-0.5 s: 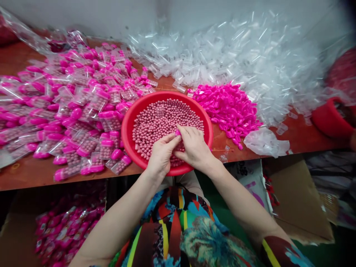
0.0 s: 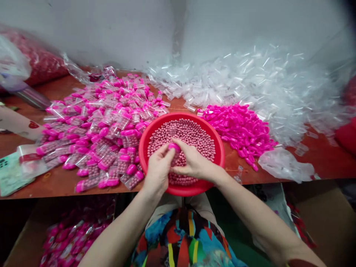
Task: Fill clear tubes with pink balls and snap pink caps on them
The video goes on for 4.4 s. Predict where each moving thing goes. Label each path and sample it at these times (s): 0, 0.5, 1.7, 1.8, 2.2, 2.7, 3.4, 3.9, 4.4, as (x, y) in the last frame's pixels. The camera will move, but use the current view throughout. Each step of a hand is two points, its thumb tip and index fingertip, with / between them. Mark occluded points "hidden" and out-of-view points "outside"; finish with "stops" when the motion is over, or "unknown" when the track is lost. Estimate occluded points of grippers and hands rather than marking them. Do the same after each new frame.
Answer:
clear tube: (174, 131) (171, 131) (188, 158) (188, 157) (189, 158) (187, 155) (193, 157) stops
pink cap: hidden hidden hidden hidden hidden hidden (243, 141) (238, 146) (198, 147)
left hand: (176, 146)/(175, 142) (170, 138)/(167, 132) (189, 159)/(191, 157) (188, 159)/(191, 157) (190, 158)/(191, 157) (188, 156)/(189, 154) (196, 157)/(191, 152) (198, 158)/(194, 154) (198, 161)/(196, 154)
right hand: (172, 162)/(172, 139) (176, 130)/(174, 130) (193, 162)/(193, 156) (193, 163)/(193, 157) (193, 163)/(194, 157) (192, 159)/(191, 152) (236, 139)/(233, 136) (233, 142)/(233, 143) (202, 150)/(200, 145)

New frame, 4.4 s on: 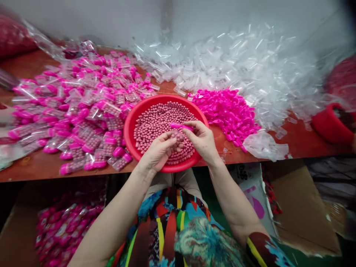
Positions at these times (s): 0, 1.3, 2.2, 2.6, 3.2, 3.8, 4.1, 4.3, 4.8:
clear tube: (177, 137) (180, 150) (174, 143) (169, 139) (169, 136) (103, 78) hidden hidden hidden
pink cap: (181, 127) (186, 147) (178, 138) (170, 131) (169, 129) (103, 71) hidden hidden hidden
pile of filled capped tubes: (81, 110) (81, 110) (81, 110) (81, 110) (81, 110) (81, 110) (85, 111) (88, 112) (104, 111)
left hand: (180, 140)/(180, 134) (186, 150)/(187, 149) (179, 138)/(180, 139) (172, 132)/(172, 130) (174, 125)/(175, 128) (110, 85)/(107, 72) (126, 128)/(123, 111) (126, 115)/(119, 97) (117, 85)/(107, 68)
right hand: (185, 129)/(184, 125) (185, 122)/(177, 126) (181, 121)/(171, 121) (168, 146)/(170, 127) (166, 138)/(166, 127) (168, 137)/(165, 133) (168, 140)/(164, 138) stops

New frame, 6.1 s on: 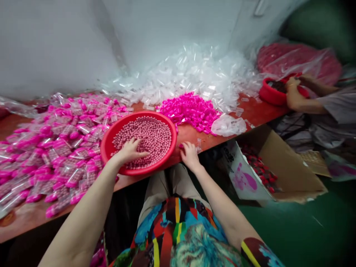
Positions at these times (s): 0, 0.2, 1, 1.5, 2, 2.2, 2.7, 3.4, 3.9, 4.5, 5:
small bunch of clear tubes: hidden hidden hidden hidden hidden (173, 125) (177, 120) (158, 99) (124, 86) stops
left hand: (148, 153)/(141, 138) (151, 148)/(149, 139) (137, 146)/(139, 140) (133, 142)/(134, 140) (138, 120)/(137, 119) (142, 116)/(141, 116) (148, 119)/(149, 118) (136, 107)/(139, 108) (123, 95)/(120, 92) (122, 87)/(111, 89) (129, 84)/(129, 86)
right hand: (183, 148)/(182, 143) (182, 142)/(180, 139) (173, 124)/(170, 122) (153, 123)/(151, 125) (171, 125)/(168, 126) (175, 121)/(173, 123) (175, 124)/(172, 127) (158, 109)/(158, 111) (138, 109)/(135, 106) (129, 105)/(126, 94) (134, 99)/(136, 89)

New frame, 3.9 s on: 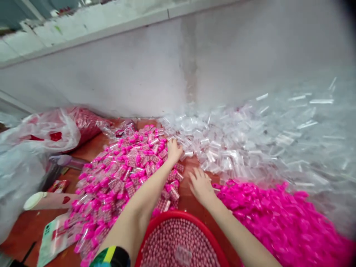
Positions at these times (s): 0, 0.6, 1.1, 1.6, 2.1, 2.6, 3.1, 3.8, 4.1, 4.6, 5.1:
handful of clear tubes: (189, 148) (184, 140) (196, 143) (206, 142) (180, 227) outside outside outside stops
clear tube: hidden hidden hidden hidden hidden hidden hidden (186, 246) (174, 237) (191, 243) outside
left hand: (181, 147)/(180, 140) (184, 128)/(173, 124) (194, 131)/(192, 131) (207, 128)/(203, 126) (177, 209)/(176, 194) outside outside/(188, 256) (188, 251)/(189, 237) (175, 243)/(175, 234) (194, 253)/(194, 245) outside
right hand: (193, 180)/(190, 171) (184, 155)/(186, 142) (193, 151)/(199, 138) (203, 154)/(211, 137) (180, 247)/(188, 217) outside (197, 256)/(194, 239) (194, 258)/(188, 249) outside/(192, 254) outside/(204, 266) outside

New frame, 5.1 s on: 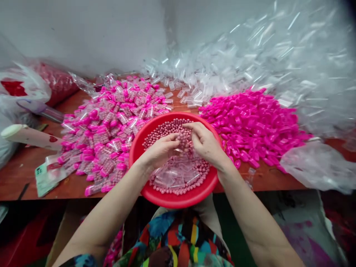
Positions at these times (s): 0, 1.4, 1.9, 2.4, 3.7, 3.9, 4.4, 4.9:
clear tube: (182, 142) (166, 143) (171, 150) (176, 160) (159, 173) (168, 176) (157, 161) (157, 139)
pink cap: hidden hidden (240, 159) (180, 148) (163, 167) (172, 172) (159, 152) (157, 131)
left hand: (183, 142)/(187, 138) (170, 131)/(168, 139) (173, 139)/(176, 140) (175, 159)/(181, 152) (164, 167)/(170, 162) (171, 173)/(176, 170) (160, 156)/(166, 154) (156, 127)/(160, 133)
right hand: (193, 135)/(181, 128) (247, 139)/(242, 140) (232, 155)/(235, 154) (184, 150)/(180, 145) (161, 155)/(159, 158) (174, 138)/(155, 140) (155, 159)/(155, 143) (156, 159)/(152, 132)

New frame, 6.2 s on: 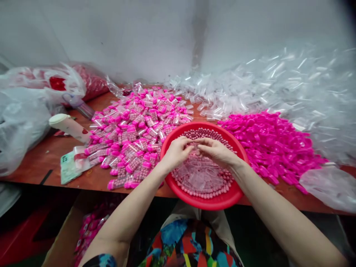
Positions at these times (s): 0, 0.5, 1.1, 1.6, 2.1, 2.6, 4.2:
clear tube: (192, 145) (191, 137) (206, 134) (204, 157) (204, 157) (203, 155) (202, 160)
pink cap: hidden hidden (252, 160) (255, 149) (208, 144) (205, 143) (207, 154)
left hand: (194, 146)/(199, 144) (190, 141)/(191, 145) (211, 142)/(208, 138) (205, 158)/(205, 155) (207, 157)/(207, 156) (206, 156)/(205, 158) (207, 155)/(206, 153)
right hand: (194, 146)/(192, 143) (214, 139)/(212, 136) (254, 164)/(251, 161) (254, 151)/(254, 146) (212, 153)/(209, 146) (212, 150)/(206, 146) (202, 169)/(206, 150)

